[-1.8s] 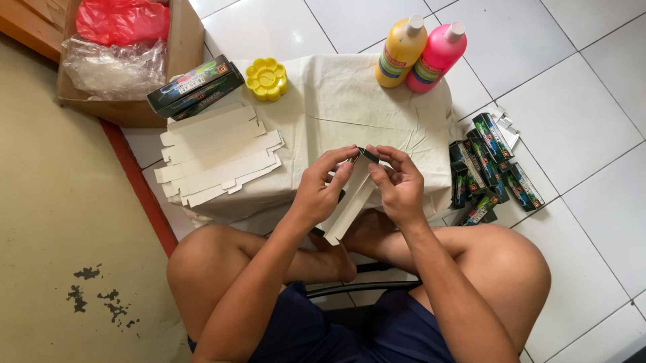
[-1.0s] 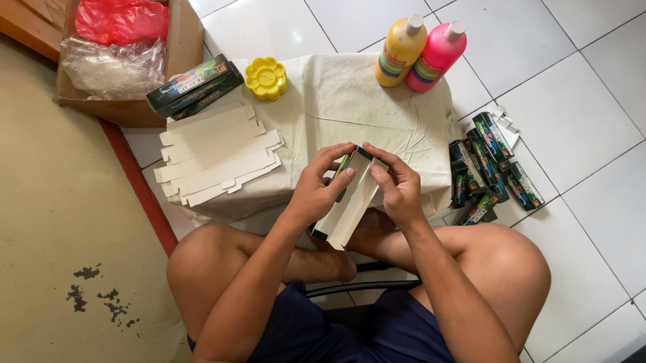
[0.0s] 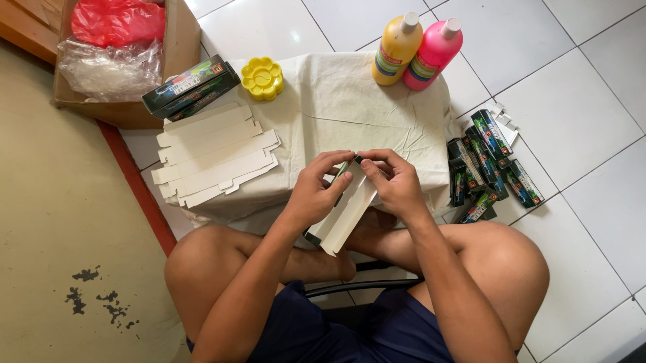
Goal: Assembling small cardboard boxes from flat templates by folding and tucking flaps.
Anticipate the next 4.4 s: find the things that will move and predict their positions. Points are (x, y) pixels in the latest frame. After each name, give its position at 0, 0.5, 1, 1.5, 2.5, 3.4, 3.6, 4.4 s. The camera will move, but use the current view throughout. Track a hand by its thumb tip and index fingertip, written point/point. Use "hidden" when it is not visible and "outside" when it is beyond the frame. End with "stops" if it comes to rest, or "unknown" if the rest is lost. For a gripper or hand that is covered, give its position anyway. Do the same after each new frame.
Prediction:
black printed cardboard box with white interior: (340, 209) (351, 198) (336, 206) (333, 211) (332, 212) (329, 217) (330, 214) (326, 219)
left hand: (349, 173)/(353, 153) (329, 175)/(347, 146) (348, 179)/(355, 158) (353, 198)/(359, 173) (353, 200)/(357, 180) (351, 197)/(353, 177) (351, 193)/(355, 174) (345, 186)/(354, 169)
right hand: (362, 163)/(364, 156) (371, 155)/(365, 160) (362, 166)/(360, 171) (363, 177)/(374, 193) (365, 180)/(373, 196) (357, 185)/(372, 197) stops

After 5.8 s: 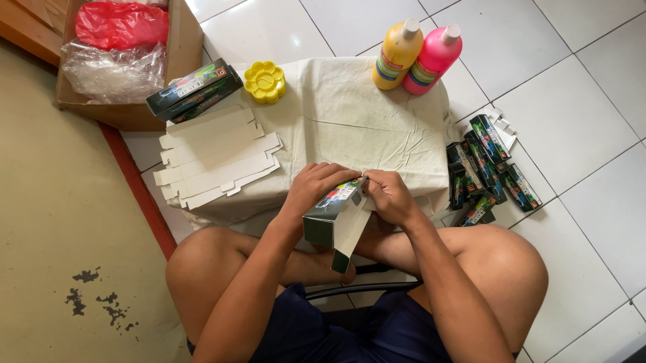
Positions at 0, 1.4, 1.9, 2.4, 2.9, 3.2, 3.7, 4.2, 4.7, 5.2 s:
left hand: (351, 196)/(356, 176) (344, 185)/(354, 170) (342, 183)/(352, 168) (344, 184)/(353, 170) (351, 190)/(356, 176) (353, 195)/(357, 178) (346, 185)/(354, 171) (341, 180)/(353, 168) (342, 179)/(352, 170) (345, 184)/(353, 175)

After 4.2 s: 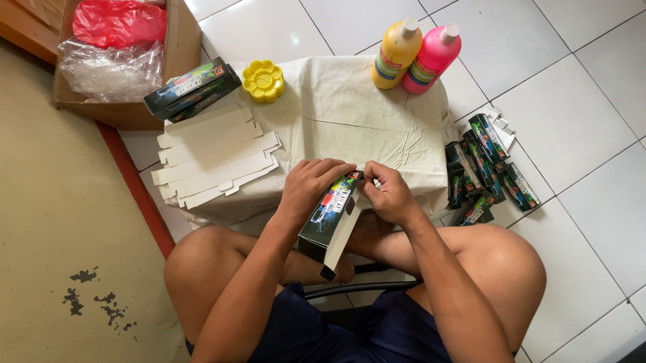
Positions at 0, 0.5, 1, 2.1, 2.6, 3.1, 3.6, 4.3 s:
black printed cardboard box with white interior: (330, 218) (334, 217) (333, 216) (345, 182) (326, 168) (379, 189) (367, 207) (363, 204)
left hand: (340, 180)/(352, 168) (342, 180)/(351, 170) (344, 184)/(353, 175) (356, 190)/(347, 151) (334, 172)/(316, 147) (344, 175)/(365, 175) (351, 177)/(352, 149) (353, 181)/(354, 157)
right hand: (357, 182)/(366, 190) (360, 181)/(367, 189) (365, 183)/(368, 193) (385, 164)/(388, 180) (386, 161)/(383, 155) (421, 144)/(420, 140) (389, 158)/(386, 151) (375, 164)/(373, 156)

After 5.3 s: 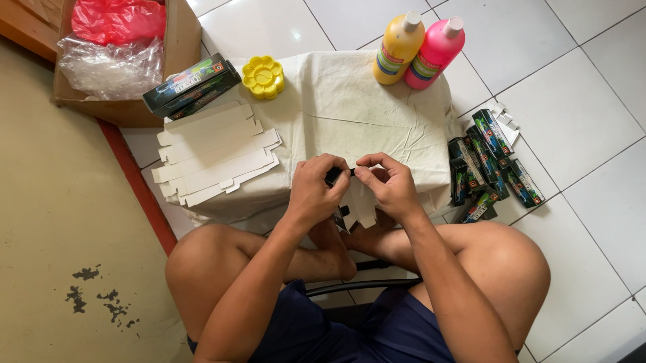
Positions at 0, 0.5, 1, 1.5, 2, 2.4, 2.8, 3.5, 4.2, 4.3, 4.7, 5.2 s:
black printed cardboard box with white interior: (355, 204) (356, 201) (344, 165) (348, 154) (361, 163) (358, 171) (365, 174) (365, 161) (361, 156) (358, 157) (358, 155) (363, 164)
left hand: (350, 173)/(347, 174) (347, 170)/(344, 172) (313, 148)/(314, 148) (292, 141)/(293, 148) (311, 148)/(306, 141) (307, 146)/(306, 147) (314, 150)/(319, 163) (319, 146)/(319, 159) (309, 146)/(313, 149) (307, 145)/(311, 147) (309, 148)/(301, 127) (314, 152)/(321, 148)
right hand: (357, 171)/(359, 166) (355, 171)/(359, 167) (371, 160)/(377, 141) (405, 149)/(393, 147) (413, 149)/(411, 160) (411, 156)/(413, 170) (416, 160)/(421, 175) (423, 150)/(423, 159) (415, 152)/(414, 153) (405, 152)/(405, 149) (402, 145)/(412, 131) (405, 148)/(414, 142)

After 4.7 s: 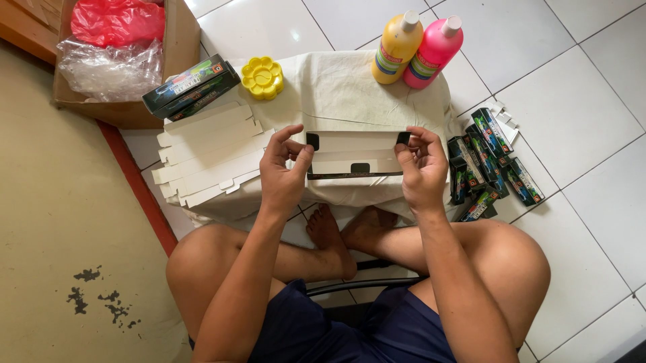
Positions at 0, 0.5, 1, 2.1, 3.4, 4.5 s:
black printed cardboard box with white interior: (357, 155) (362, 164) (359, 164) (350, 193) (350, 199) (353, 136)
left hand: (308, 149)/(301, 127) (313, 152)/(320, 148) (321, 151)/(313, 146) (347, 178)/(346, 175) (350, 182)/(345, 185) (356, 102)/(355, 104)
right hand: (401, 145)/(411, 130) (404, 147)/(413, 141) (397, 149)/(395, 149) (359, 169)/(361, 161) (350, 184)/(351, 177) (358, 93)/(367, 94)

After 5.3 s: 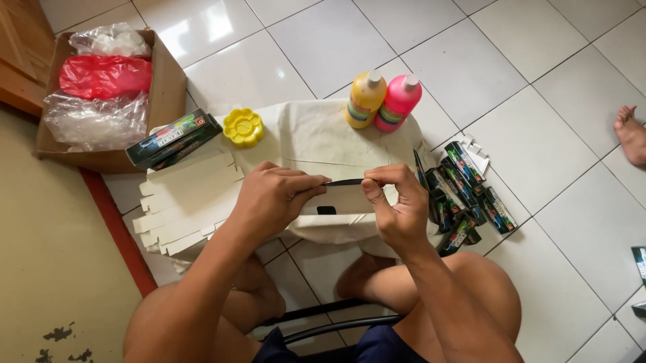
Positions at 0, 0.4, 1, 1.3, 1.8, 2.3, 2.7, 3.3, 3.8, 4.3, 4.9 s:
black printed cardboard box with white interior: (340, 199) (331, 206) (313, 231) (330, 204) (330, 200) (317, 201) (316, 196) (316, 201) (319, 192) (323, 185) (321, 182)
left hand: (321, 185)/(322, 184) (301, 197)/(304, 197) (314, 212)/(313, 211) (304, 189)/(298, 191) (288, 187)/(285, 182) (272, 184)/(271, 172) (271, 180)/(260, 176) (268, 179)/(260, 184) (276, 187)/(263, 174) (267, 185)/(264, 163) (264, 181)/(261, 155)
right hand: (365, 178)/(367, 177) (360, 176)/(362, 176) (317, 214)/(318, 212) (365, 181)/(368, 180) (380, 178)/(383, 177) (372, 178)/(368, 178) (356, 184)/(369, 169) (359, 187)/(374, 182) (360, 184)/(376, 170) (376, 178)/(384, 165) (376, 179)/(385, 162)

